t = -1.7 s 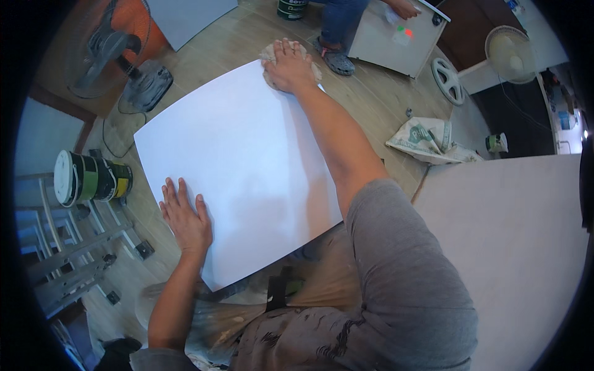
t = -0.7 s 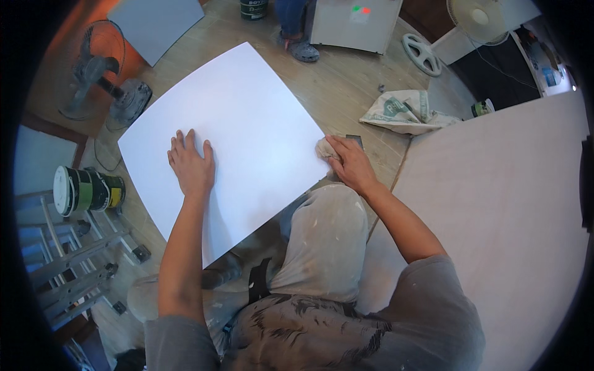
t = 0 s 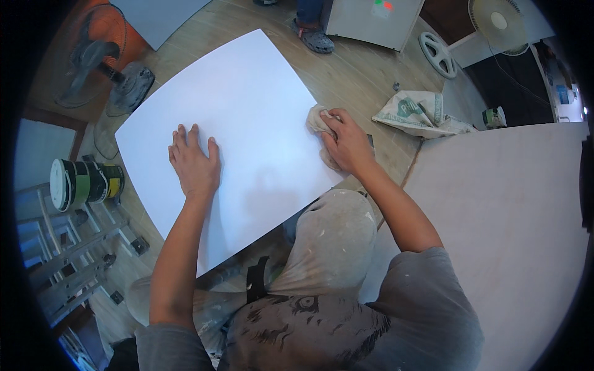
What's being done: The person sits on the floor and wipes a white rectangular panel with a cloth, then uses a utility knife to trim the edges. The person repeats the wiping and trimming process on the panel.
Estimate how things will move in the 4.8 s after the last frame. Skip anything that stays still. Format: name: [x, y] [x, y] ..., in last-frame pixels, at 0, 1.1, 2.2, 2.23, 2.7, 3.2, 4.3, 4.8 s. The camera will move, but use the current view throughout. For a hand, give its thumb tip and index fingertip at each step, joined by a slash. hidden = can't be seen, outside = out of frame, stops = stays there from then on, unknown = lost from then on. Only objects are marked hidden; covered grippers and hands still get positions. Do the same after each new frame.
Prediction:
round beige cloth: [322, 130] [287, 70] [340, 168] [337, 163] [256, 53] [149, 172] [329, 176] [334, 158]
left hand: [210, 140]/[192, 125] [212, 141]/[194, 126] [209, 138]/[192, 123] [210, 138]/[193, 123] [210, 140]/[194, 129] [131, 206]/[135, 204] [154, 204]/[151, 200] [147, 196]/[153, 194]
right hand: [324, 133]/[322, 113] [289, 70]/[289, 59] [334, 186]/[325, 159] [330, 181]/[321, 153] [234, 66]/[240, 42] [144, 205]/[130, 181] [303, 150]/[320, 127] [317, 143]/[320, 125]

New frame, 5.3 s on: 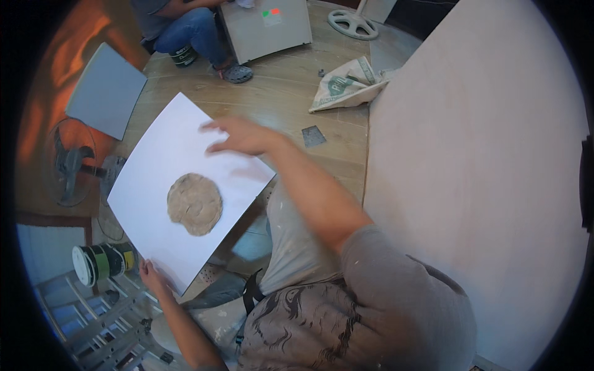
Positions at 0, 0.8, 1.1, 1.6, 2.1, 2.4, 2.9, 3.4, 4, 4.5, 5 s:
masking tape roll: hidden [333, 184] [327, 184] [317, 152] [302, 109] [175, 99] [173, 128] [203, 112] [216, 118] [218, 125] [221, 122]
utility knife blade with taped handle: hidden hidden hidden hidden hidden [224, 97] [214, 124] [215, 109] [220, 112] [219, 121] [223, 119]
left hand: [145, 263]/[143, 261] [197, 231]/[185, 220] [184, 245]/[181, 248] [201, 246]/[209, 263] [200, 212]/[198, 209] [139, 142]/[137, 126] [144, 124]/[147, 121] [187, 102]/[187, 102] [184, 95]/[182, 99] stops
right hand: [214, 150]/[209, 124] [327, 186]/[333, 187] [326, 190]/[329, 186] [322, 196]/[323, 196] [304, 123]/[306, 120] [205, 118]/[206, 109] [195, 143]/[197, 137] [206, 119]/[213, 118] [212, 124]/[217, 115] [220, 132]/[219, 119] [223, 129]/[222, 116]

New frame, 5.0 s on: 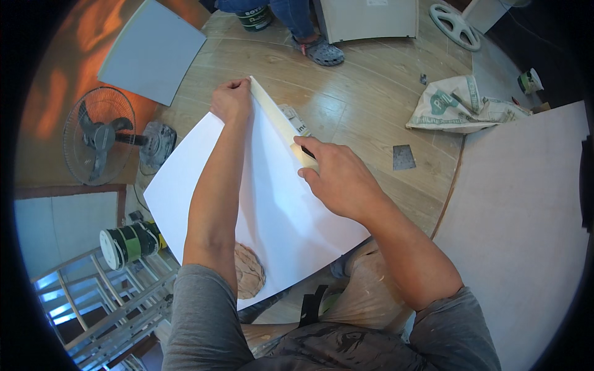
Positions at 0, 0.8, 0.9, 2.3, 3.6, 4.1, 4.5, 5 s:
masking tape roll: [305, 157] [304, 158] [305, 159] [339, 194] [375, 245] stops
utility knife blade with taped handle: [308, 152] [307, 156] [308, 156] [339, 190] [379, 250] [376, 249] [375, 251] [375, 246]
left hand: [247, 80]/[243, 84] [243, 92]/[241, 86] [243, 94]/[243, 87] [247, 97]/[250, 78] [259, 118]/[265, 96] [280, 154]/[288, 129] [279, 152]/[282, 121] [277, 150]/[283, 122]
right hand: [307, 172]/[308, 145] [308, 174]/[305, 146] [309, 174]/[305, 145] [334, 202]/[333, 180] [371, 253]/[370, 234] stops

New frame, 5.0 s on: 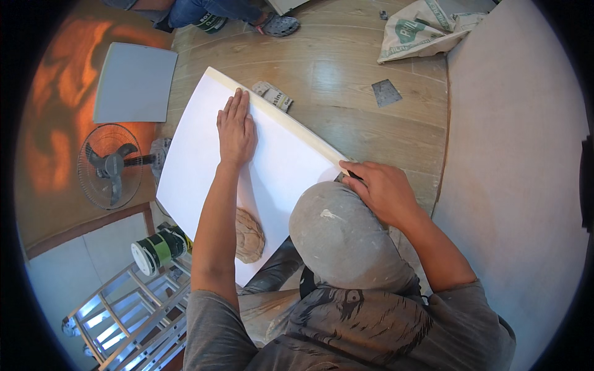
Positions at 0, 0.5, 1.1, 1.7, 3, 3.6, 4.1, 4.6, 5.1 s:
utility knife blade with taped handle: [355, 175] [355, 176] [355, 175] [356, 176] [358, 178] [357, 177] [361, 181] [392, 157] [360, 101]
left hand: [247, 117]/[245, 92] [248, 119]/[248, 91] [257, 124]/[260, 96] [278, 142]/[280, 111] unknown
right hand: [349, 181]/[349, 166] [348, 181]/[346, 167] [351, 179]/[348, 166] [352, 180]/[348, 165] [355, 180]/[350, 164] [353, 182]/[347, 162] [357, 183]/[349, 166] [383, 164]/[379, 145] [368, 117]/[340, 85]

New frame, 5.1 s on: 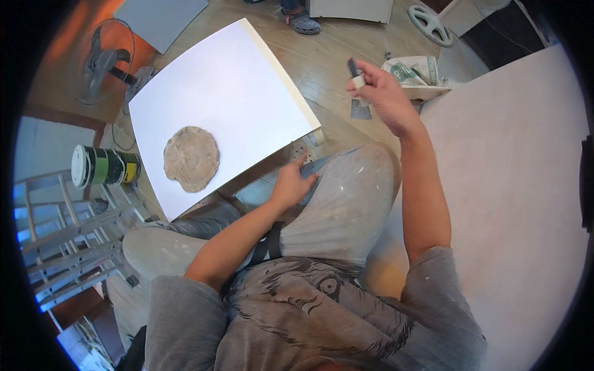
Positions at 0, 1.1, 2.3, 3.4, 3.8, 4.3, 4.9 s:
masking tape roll: [316, 137] [336, 146] [335, 148] [239, 140] stops
utility knife blade with taped handle: [357, 79] [324, 119] [319, 124] [227, 69] [197, 120] [196, 127] [199, 129]
left hand: [317, 173]/[306, 153] [326, 129]/[331, 128] [326, 130]/[331, 129] [238, 113]/[227, 94] [191, 119]/[193, 119] [193, 128]/[194, 129] [200, 136]/[199, 135]
right hand: [359, 89]/[348, 65] [334, 120]/[330, 116] [330, 118]/[326, 116] [236, 76]/[237, 70] [197, 129]/[203, 124] [196, 134]/[201, 131] [209, 119]/[210, 120]

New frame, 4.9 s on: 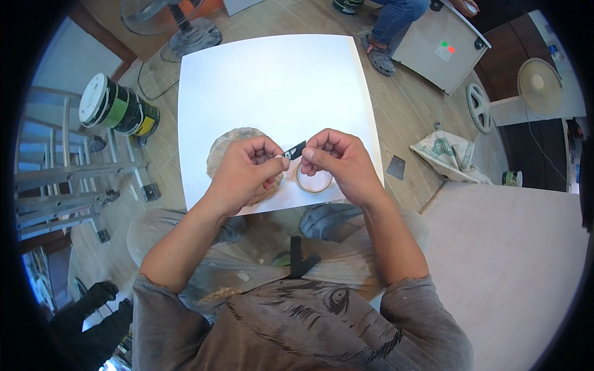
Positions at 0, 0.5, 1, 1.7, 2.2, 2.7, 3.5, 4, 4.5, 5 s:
left hand: [285, 164]/[283, 161] [285, 155]/[284, 159] [284, 156]/[283, 158] [281, 149]/[278, 155] [281, 148]/[281, 150] [287, 155]/[291, 143] [286, 156]/[287, 147] [286, 156]/[282, 153] [287, 161]/[288, 149] [288, 163]/[287, 151]
right hand: [307, 152]/[304, 151] [308, 149]/[305, 152] [304, 148]/[303, 153] [304, 144]/[301, 144] [304, 144]/[303, 145] [305, 146]/[304, 146] [304, 148]/[305, 147] [307, 149]/[308, 143] [313, 147]/[313, 140] [313, 146]/[312, 142]

